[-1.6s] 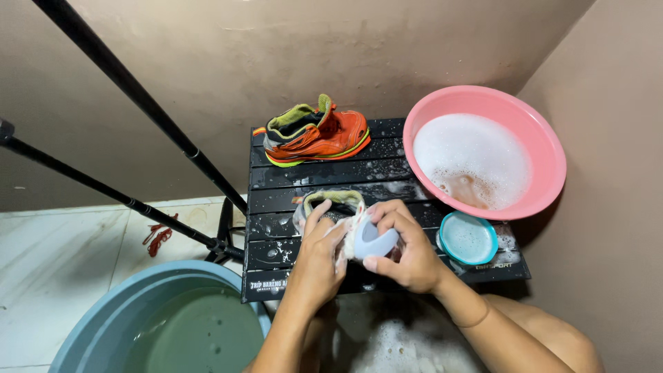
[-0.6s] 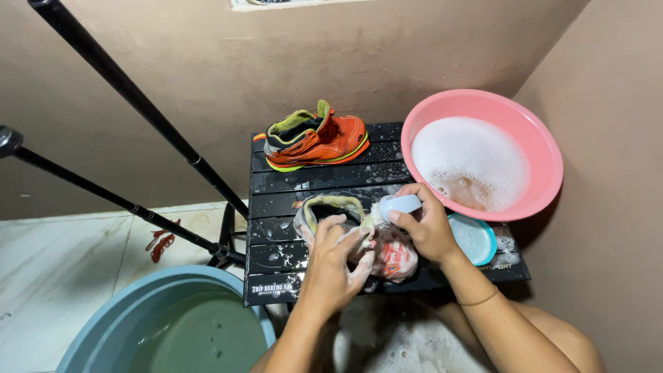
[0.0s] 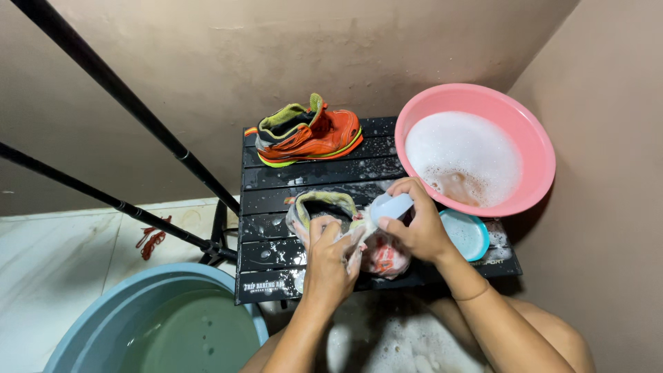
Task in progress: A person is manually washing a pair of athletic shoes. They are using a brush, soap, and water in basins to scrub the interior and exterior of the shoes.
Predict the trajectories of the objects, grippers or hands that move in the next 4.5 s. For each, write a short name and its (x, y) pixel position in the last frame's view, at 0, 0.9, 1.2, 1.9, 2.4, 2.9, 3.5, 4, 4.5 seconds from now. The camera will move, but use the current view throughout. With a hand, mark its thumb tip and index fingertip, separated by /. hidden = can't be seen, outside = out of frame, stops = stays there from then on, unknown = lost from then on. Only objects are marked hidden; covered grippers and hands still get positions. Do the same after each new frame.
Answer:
pale blue scrub brush: (388, 210) (388, 219) (395, 207) (373, 236) (377, 237) (396, 234) (379, 247) (378, 244) (374, 265)
left hand: (358, 249)/(364, 237) (357, 244)/(363, 228) (351, 242)/(351, 223) (342, 249)/(335, 240) (345, 233)/(329, 230) (333, 260)/(321, 237) (352, 263)/(333, 239) (354, 270)/(335, 232) (357, 290)/(336, 227)
right hand: (379, 222)/(395, 200) (379, 232)/(397, 210) (387, 212)/(402, 198) (364, 254)/(375, 237) (368, 257)/(384, 236) (385, 250)/(393, 227) (369, 264)/(383, 243) (371, 259)/(385, 242) (363, 285)/(374, 258)

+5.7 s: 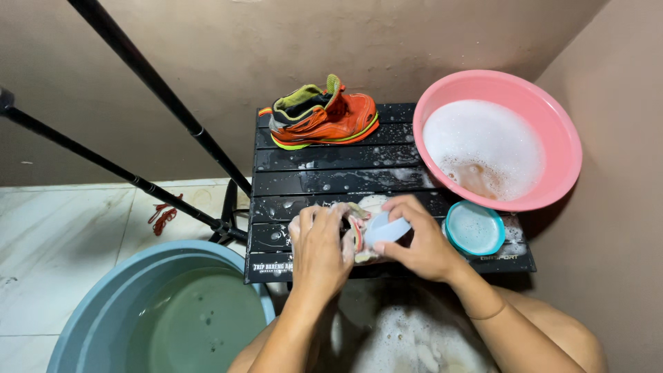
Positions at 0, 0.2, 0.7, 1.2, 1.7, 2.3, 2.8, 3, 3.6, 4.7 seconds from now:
pale blue scrub brush: (384, 230) (390, 212) (391, 214) (388, 207) (389, 202) (383, 229) (380, 219) (388, 209) (384, 237) (411, 226)
left hand: (349, 235)/(349, 210) (357, 239)/(355, 208) (353, 256)/(359, 210) (354, 255)/(356, 219) (353, 254)/(356, 225) (355, 254)/(349, 215) (350, 253)/(354, 209) (350, 255)/(360, 213) (351, 255)/(369, 218) (344, 272)/(336, 227)
right hand: (376, 248)/(392, 227) (381, 228)/(401, 213) (379, 228)/(397, 216) (376, 220)/(395, 209) (377, 216)/(396, 203) (375, 244)/(388, 229) (373, 234)/(388, 221) (378, 218)/(394, 209) (377, 253)/(385, 233) (403, 234)/(409, 221)

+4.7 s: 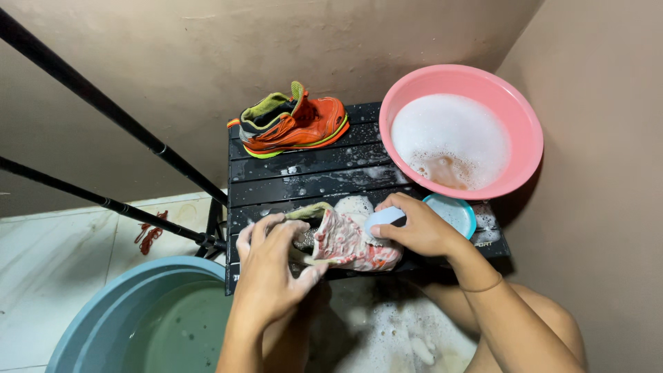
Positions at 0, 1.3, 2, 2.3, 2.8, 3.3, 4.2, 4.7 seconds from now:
pale blue scrub brush: (383, 222) (368, 246) (364, 242) (355, 220) (339, 228) (345, 215) (357, 193) (354, 201)
left hand: (320, 274)/(308, 231) (329, 232)/(325, 228) (325, 216)/(318, 213) (339, 251)/(313, 190) (340, 260)/(309, 204) (338, 253)/(326, 223) (345, 248)/(331, 220) (348, 245)/(333, 223)
right hand: (376, 230)/(382, 217) (363, 265)/(343, 206) (357, 260)/(357, 237) (347, 239)/(359, 223) (331, 245)/(338, 228) (336, 231)/(349, 208) (348, 209)/(358, 186) (348, 219)/(357, 196)

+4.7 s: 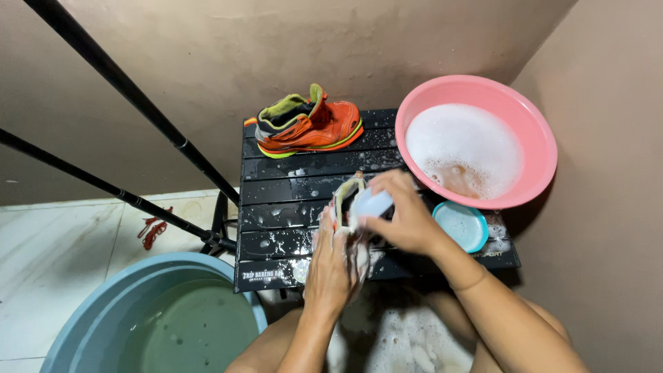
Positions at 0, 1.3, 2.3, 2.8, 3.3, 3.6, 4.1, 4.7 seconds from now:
pale blue scrub brush: (370, 205) (373, 205) (369, 219) (362, 232) (368, 230) (369, 226) (371, 237) (375, 209)
right hand: (363, 222)/(373, 200) (370, 221)/(377, 200) (372, 237)/(377, 214) (362, 250)/(369, 228) (365, 249)/(370, 227) (366, 245)/(371, 222) (366, 255)/(369, 233) (366, 224)/(372, 202)

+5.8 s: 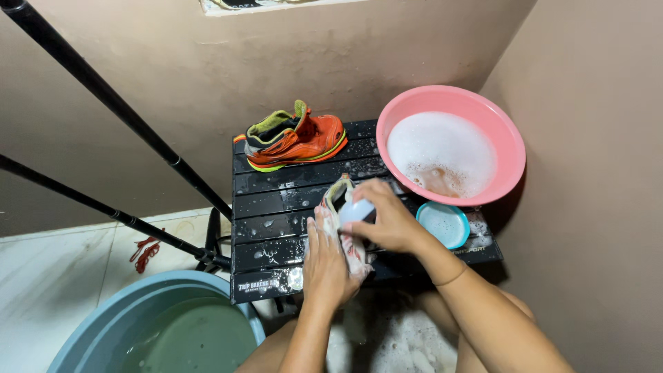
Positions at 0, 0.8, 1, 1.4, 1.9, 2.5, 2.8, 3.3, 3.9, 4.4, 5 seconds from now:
pale blue scrub brush: (354, 210) (395, 211) stops
small teal bowl: (442, 225) (442, 225) (438, 224) (433, 220) (396, 241) (375, 213) (375, 212) (360, 228) (357, 221) (354, 225) (341, 208)
left hand: (365, 266)/(323, 215) (374, 276)/(326, 233) (344, 275)/(330, 244) (364, 267)/(349, 274) (365, 254)/(361, 250) (356, 230)/(356, 227) (347, 222)/(353, 216) (322, 217)/(323, 227) (347, 217)/(331, 221) (320, 214)/(338, 225) (360, 237)/(317, 205)
right hand: (346, 229)/(354, 205) (393, 232)/(397, 219) (430, 251)/(448, 229) (412, 243)/(435, 222) (388, 279)/(403, 207) (376, 250)/(377, 176) (369, 249)/(382, 175) (358, 264)/(367, 191) (349, 265)/(368, 191) (356, 255)/(368, 195) (359, 229)/(356, 227)

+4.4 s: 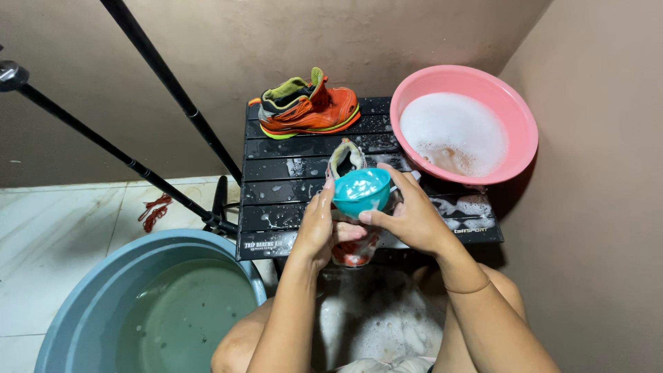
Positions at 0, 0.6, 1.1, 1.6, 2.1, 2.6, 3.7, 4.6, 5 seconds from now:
soapy orange athletic shoe: (352, 220) (352, 220) (352, 220) (352, 220) (352, 220) (352, 220) (352, 220) (348, 205) (348, 207)
small teal bowl: (362, 192) (350, 174) (349, 174) (303, 202) (166, 314) outside (269, 206) (376, 130) (390, 140)
left hand: (330, 177)/(345, 192) (367, 202)/(327, 168) (358, 197)/(327, 160) (323, 256)/(270, 174) (204, 327)/(141, 296) outside/(195, 355) (286, 239)/(243, 168) (339, 183)/(330, 162) (342, 188)/(340, 174)
right hand: (361, 219)/(378, 164) (365, 200)/(362, 199) (369, 174)/(363, 165) (334, 200)/(311, 165) (182, 300)/(181, 274) (208, 289)/(199, 279) (293, 195)/(286, 177) (388, 134)/(399, 112) (402, 148)/(417, 121)

